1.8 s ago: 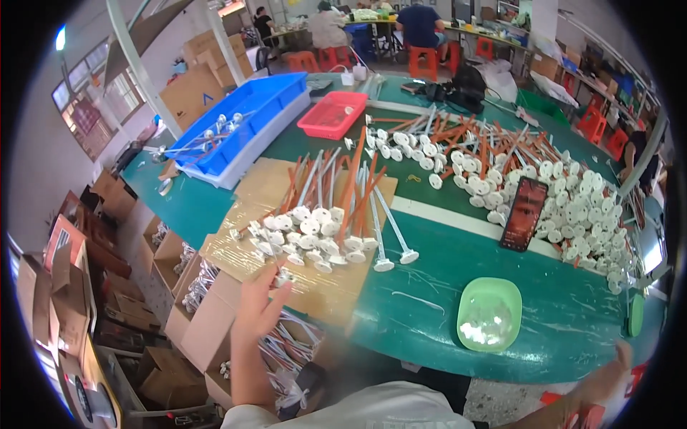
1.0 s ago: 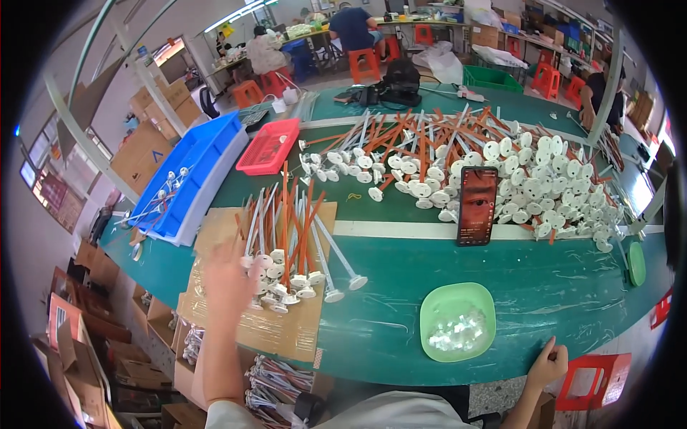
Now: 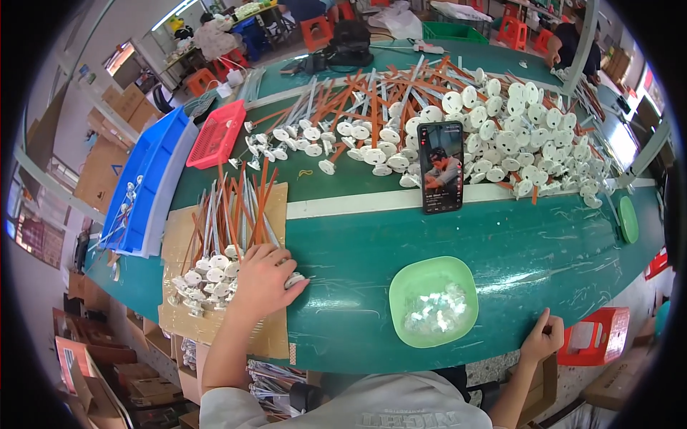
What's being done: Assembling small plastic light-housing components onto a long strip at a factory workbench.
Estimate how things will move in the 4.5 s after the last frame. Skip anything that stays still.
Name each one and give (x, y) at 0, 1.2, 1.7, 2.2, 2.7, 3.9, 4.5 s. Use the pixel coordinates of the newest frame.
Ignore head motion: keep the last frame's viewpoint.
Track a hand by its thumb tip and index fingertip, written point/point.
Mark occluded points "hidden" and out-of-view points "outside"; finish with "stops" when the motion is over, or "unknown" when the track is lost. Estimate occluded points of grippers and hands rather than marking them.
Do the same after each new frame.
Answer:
pile of orange and white LED strips with round bases: (228, 245) (204, 242) stops
bundle of LED strips with white round bases: (295, 123) (299, 128) (308, 137) (298, 116) (297, 118) (287, 115) (253, 93)
left hand: (303, 283)/(291, 266) (295, 139)/(285, 122) (332, 106)/(315, 107) (323, 125)/(318, 111) (325, 117)/(318, 97) (317, 116)/(312, 95) (282, 85)/(285, 70)

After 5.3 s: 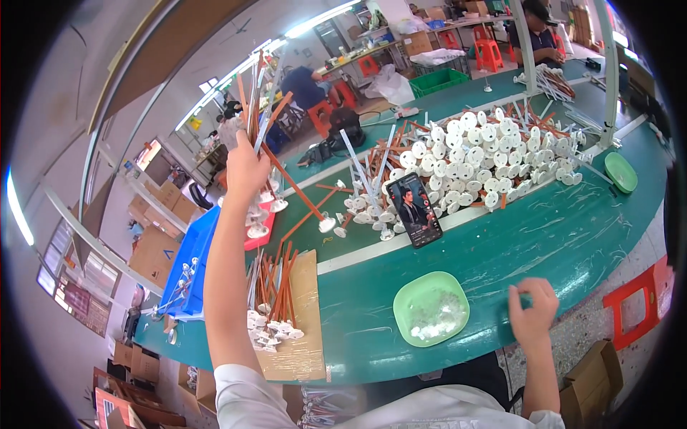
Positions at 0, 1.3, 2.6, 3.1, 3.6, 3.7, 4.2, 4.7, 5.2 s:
bundle of LED strips with white round bases: (255, 161) (531, 211) (560, 237) (572, 235) (531, 208) (532, 209) (532, 220) (524, 209) (515, 224)
left hand: (261, 151)/(248, 138) (547, 199)/(527, 167) (575, 250)/(578, 197) (546, 300)/(546, 221) (532, 252)/(522, 226) (536, 252)/(525, 229) (534, 254)/(523, 238) (531, 249)/(522, 225) (318, 225)/(313, 213)
right hand: (516, 289)/(522, 291) (523, 242)/(533, 195) (519, 254)/(535, 216) (549, 245)/(563, 213) (538, 210)/(535, 190) (535, 210)/(526, 192) (567, 238)/(567, 233) (540, 234)/(546, 228) (518, 293)/(526, 283)

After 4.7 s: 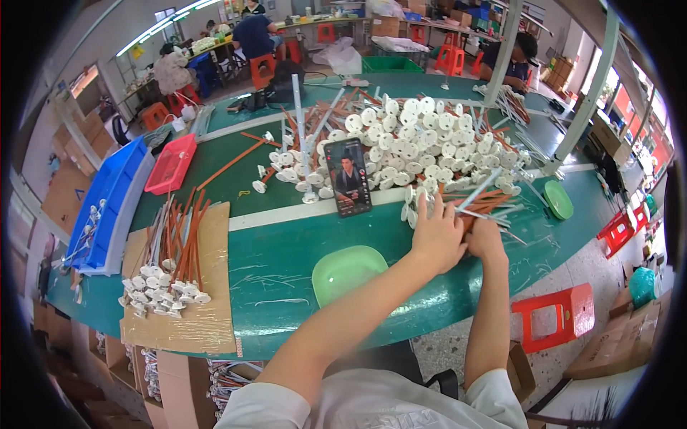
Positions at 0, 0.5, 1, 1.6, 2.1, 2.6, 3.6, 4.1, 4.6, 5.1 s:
bundle of LED strips with white round bases: (462, 206) (449, 217) stops
single orange LED strip with white base: (233, 162) (233, 162) (232, 168) (272, 120) hidden hidden hidden hidden hidden hidden
thick bundle of LED strips with white round bases: hidden (291, 155) (291, 155) (291, 155) (291, 155) (307, 155) (303, 150) (301, 142) (295, 146) (293, 145)
left hand: (461, 244)/(456, 220) (237, 175)/(235, 161) (236, 154)/(227, 163) (272, 106)/(241, 93) (301, 137)/(286, 135) (317, 131)/(294, 138) (307, 141)/(297, 146) (321, 130)/(307, 133) (314, 133)/(298, 137) (308, 136)/(294, 140)
right hand: (467, 233)/(473, 229) (442, 284)/(451, 276) (448, 288)/(455, 280) (447, 288)/(455, 280) (443, 291)/(453, 284) (445, 291)/(455, 284) (442, 281)/(451, 277) (445, 284)/(453, 277) (426, 283)/(433, 276) (430, 274)/(435, 275)

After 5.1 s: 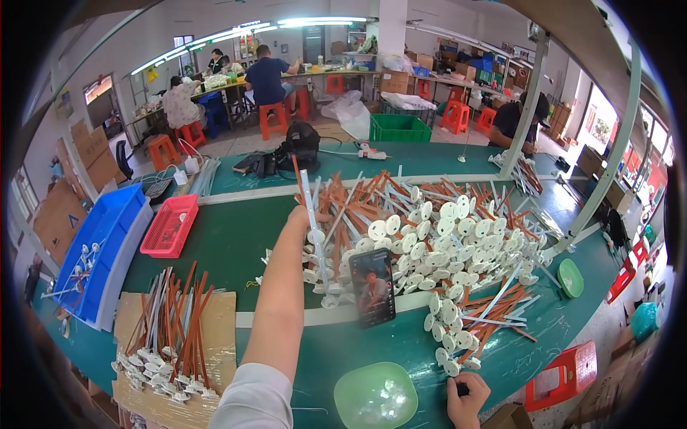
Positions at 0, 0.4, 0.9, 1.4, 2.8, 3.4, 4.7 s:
thick bundle of LED strips with white round bases: (317, 236) (323, 236) (305, 235) (309, 244) (310, 252) (309, 253) (266, 237)
left hand: (329, 217)/(314, 217) (344, 216)/(330, 219) (320, 230)/(311, 224) (317, 234)/(306, 234) (319, 253)/(306, 246) (315, 255)/(303, 243) (267, 254)/(259, 227)
right hand: (453, 379)/(457, 380) (458, 376)/(458, 374) (315, 297)/(315, 283) (329, 292)/(335, 284) (331, 295)/(332, 281) (330, 297)/(331, 277) (309, 270)/(320, 252)

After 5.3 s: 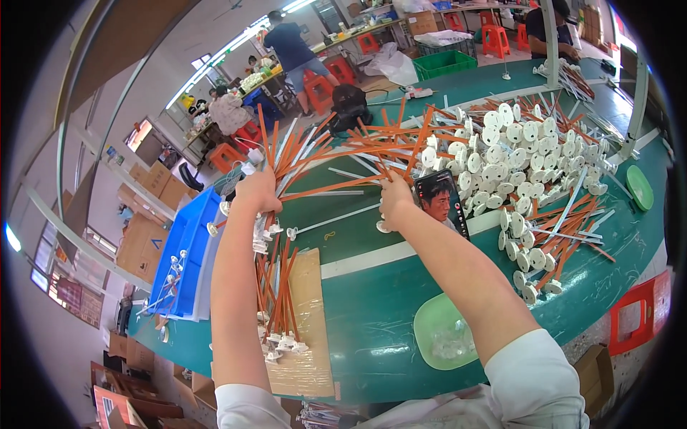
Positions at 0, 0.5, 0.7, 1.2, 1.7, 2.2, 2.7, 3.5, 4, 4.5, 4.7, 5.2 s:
thick bundle of LED strips with white round bases: (268, 191) (243, 195) (248, 192) (256, 198) (248, 192) (205, 217) (141, 240) (260, 304) (298, 294) (289, 299) (295, 297) (298, 293)
small bunch of LED strips with white bases: (331, 221) (331, 221) (331, 221) (331, 221) (338, 221) (329, 219) (256, 250) (368, 194) (364, 236) (450, 215) (544, 185) (568, 208)
left hand: (274, 208)/(264, 181) (250, 211)/(231, 186) (257, 206)/(234, 180) (269, 214)/(244, 187) (259, 205)/(238, 178) (216, 229)/(193, 207) (141, 236)/(121, 215) (279, 301)/(244, 269) (316, 288)/(273, 262) (305, 293)/(269, 272) stops
right hand: (385, 222)/(390, 203) (393, 215)/(391, 198) (375, 223)/(373, 205) (309, 233)/(320, 210) (341, 207)/(343, 214) (322, 233)/(315, 224) (255, 262)/(254, 260) (378, 201)/(382, 196) (372, 222)/(373, 218) (478, 199)/(472, 187) (570, 180)/(567, 172) (592, 213)/(581, 189)

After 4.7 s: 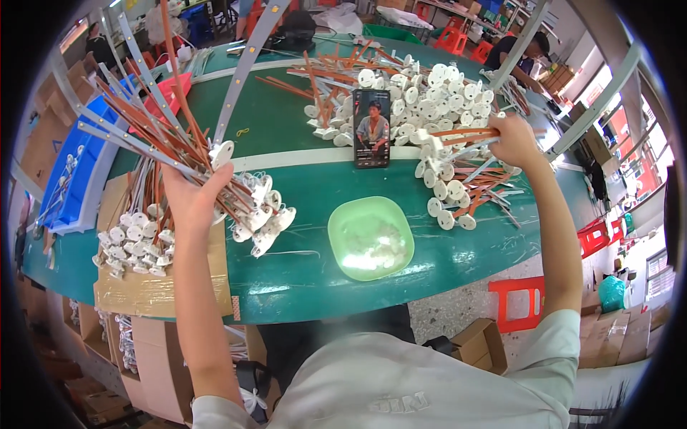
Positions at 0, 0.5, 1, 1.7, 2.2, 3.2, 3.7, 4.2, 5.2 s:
thick bundle of LED strips with white round bases: (206, 172) (209, 170) (241, 141) (235, 139) (241, 142) (529, 178) (479, 215) (478, 206) (470, 212)
small bunch of LED strips with white bases: (472, 136) (485, 170) stops
left hand: (227, 165)/(189, 137) (224, 166)/(185, 139) (259, 139)/(224, 114) (254, 109)/(231, 83) (247, 93)/(237, 70) (580, 205)/(594, 174) (490, 247)/(501, 223) (484, 232)/(498, 208) (458, 288)/(475, 270)
right hand: (497, 141)/(496, 134) (507, 181)/(500, 159) (220, 161)/(237, 101) (193, 134)/(220, 84) (187, 121)/(222, 62) (521, 158)/(522, 140) (501, 211)/(495, 205) (516, 252)/(514, 248) (493, 240)/(491, 198)

